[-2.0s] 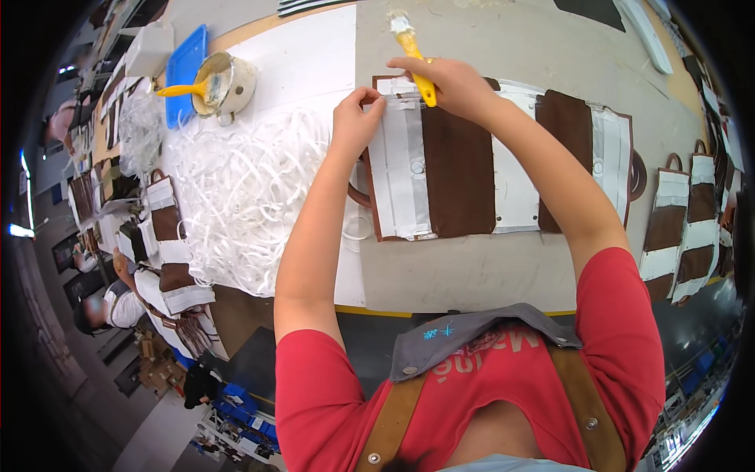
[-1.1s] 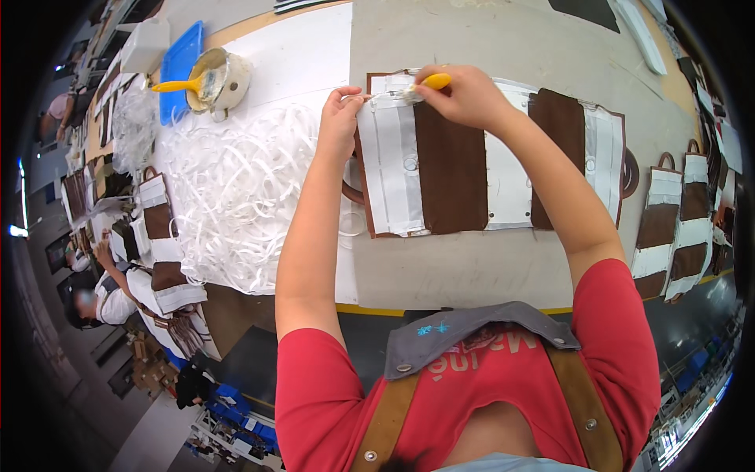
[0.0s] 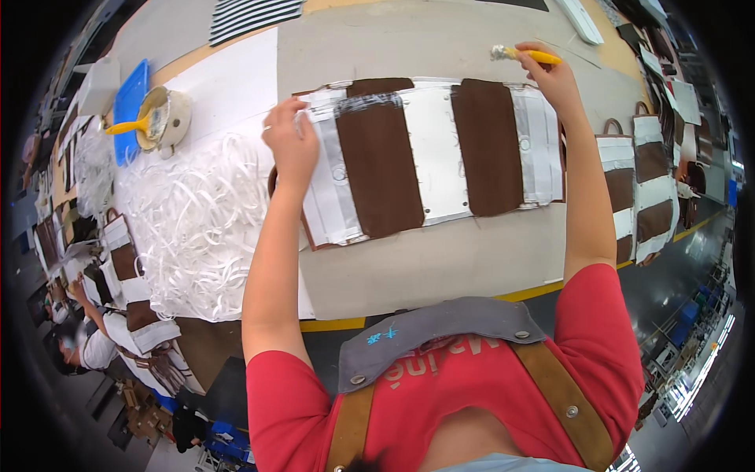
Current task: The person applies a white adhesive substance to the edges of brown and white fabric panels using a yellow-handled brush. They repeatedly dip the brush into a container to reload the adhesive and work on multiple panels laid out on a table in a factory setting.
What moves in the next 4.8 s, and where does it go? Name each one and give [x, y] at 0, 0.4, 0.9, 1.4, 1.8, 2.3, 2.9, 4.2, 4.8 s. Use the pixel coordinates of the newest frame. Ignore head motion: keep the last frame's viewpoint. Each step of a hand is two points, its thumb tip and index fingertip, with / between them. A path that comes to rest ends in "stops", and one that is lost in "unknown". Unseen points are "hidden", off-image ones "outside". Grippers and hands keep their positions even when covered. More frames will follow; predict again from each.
yellow-handled glue brush: [524, 54] [476, 78] [498, 75] [529, 79] [538, 70] [527, 82] [561, 65] [551, 79] [552, 79]
left hand: [305, 117]/[304, 106] [417, 154]/[421, 137] stops
right hand: [517, 53]/[513, 49] [473, 74]/[475, 74] [492, 75]/[493, 74] [518, 78]/[519, 75] [529, 68]/[532, 68] [526, 80]/[524, 77] [554, 79]/[548, 66] [530, 95]/[537, 76] [532, 95]/[539, 76]

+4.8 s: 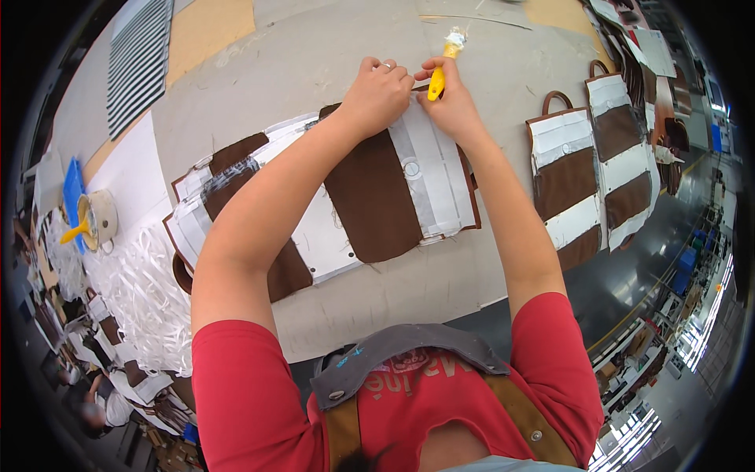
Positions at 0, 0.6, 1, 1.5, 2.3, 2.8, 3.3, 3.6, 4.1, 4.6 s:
yellow-handled glue brush: [445, 65] [450, 66] [448, 66] [449, 66] [453, 69] [456, 71] [450, 66] [420, 56] [423, 56] [399, 65]
left hand: [399, 92]/[399, 88] [401, 90]/[406, 83] [405, 94]/[414, 89] [397, 82]/[397, 76] [407, 90]/[408, 78] [415, 88]/[419, 86] [396, 91]/[394, 80] [403, 96]/[399, 83] stops
right hand: [421, 95]/[426, 67] [421, 95]/[431, 68] [415, 94]/[428, 68] [418, 94]/[429, 68] [421, 96]/[433, 69] [424, 94]/[436, 70] [421, 93]/[430, 69] [422, 91]/[408, 67] [419, 88]/[409, 73] [416, 99]/[404, 93]

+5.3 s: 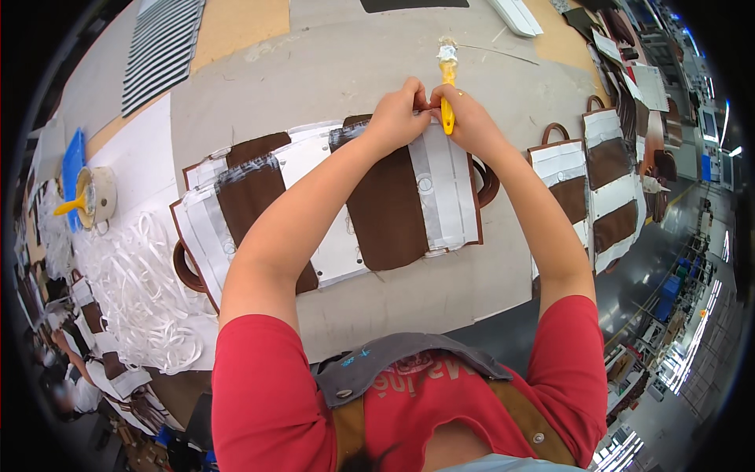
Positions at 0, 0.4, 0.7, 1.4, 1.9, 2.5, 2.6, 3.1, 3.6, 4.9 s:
yellow-handled glue brush: [448, 85] [449, 86] [455, 86] [419, 86] [447, 77] [435, 80] [445, 78] [486, 92] [510, 104] [455, 68]
left hand: [427, 115]/[419, 100] [426, 114]/[417, 103] [425, 119]/[416, 105] [428, 116]/[416, 103] [428, 118]/[414, 99] [427, 115]/[415, 101] [427, 115]/[416, 101] [427, 107]/[420, 97] [439, 106]/[435, 98] [427, 123]/[419, 101]
right hand: [441, 112]/[438, 98] [436, 106]/[438, 91] [437, 102]/[441, 90] [433, 120]/[421, 108] [441, 109]/[433, 91] [433, 109]/[421, 93] [440, 100]/[431, 82] [483, 92]/[479, 78] [480, 113]/[487, 97] [450, 93]/[437, 72]

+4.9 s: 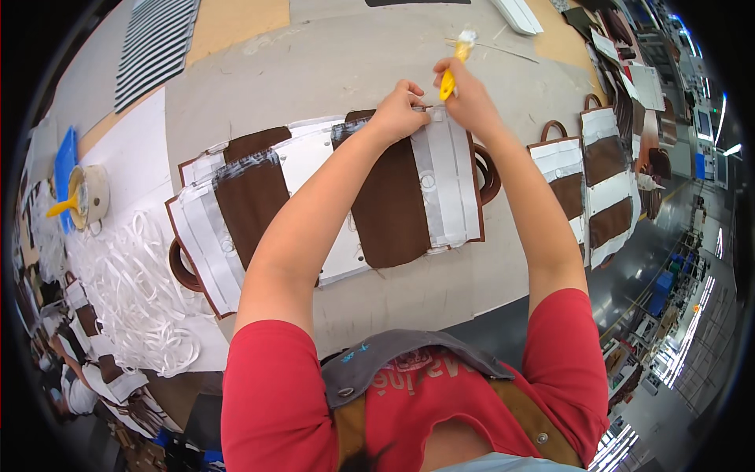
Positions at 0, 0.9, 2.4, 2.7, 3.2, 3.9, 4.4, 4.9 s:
yellow-handled glue brush: [457, 65] [469, 108] [421, 116] [418, 103] [472, 111] [325, 284] [267, 283] [232, 258]
left hand: [427, 119]/[418, 97] [408, 114]/[424, 95] [361, 171]/[366, 157] [363, 270]/[368, 255] [310, 322]/[301, 312] [248, 279]/[248, 282] [245, 280]/[243, 284] [242, 285]/[233, 294]
right hand: [451, 90]/[439, 69] [467, 113]/[465, 105] [434, 107]/[431, 99] [423, 96]/[424, 90] [472, 117]/[461, 105] [331, 296]/[321, 276] [270, 298]/[252, 283] [263, 283]/[239, 283]

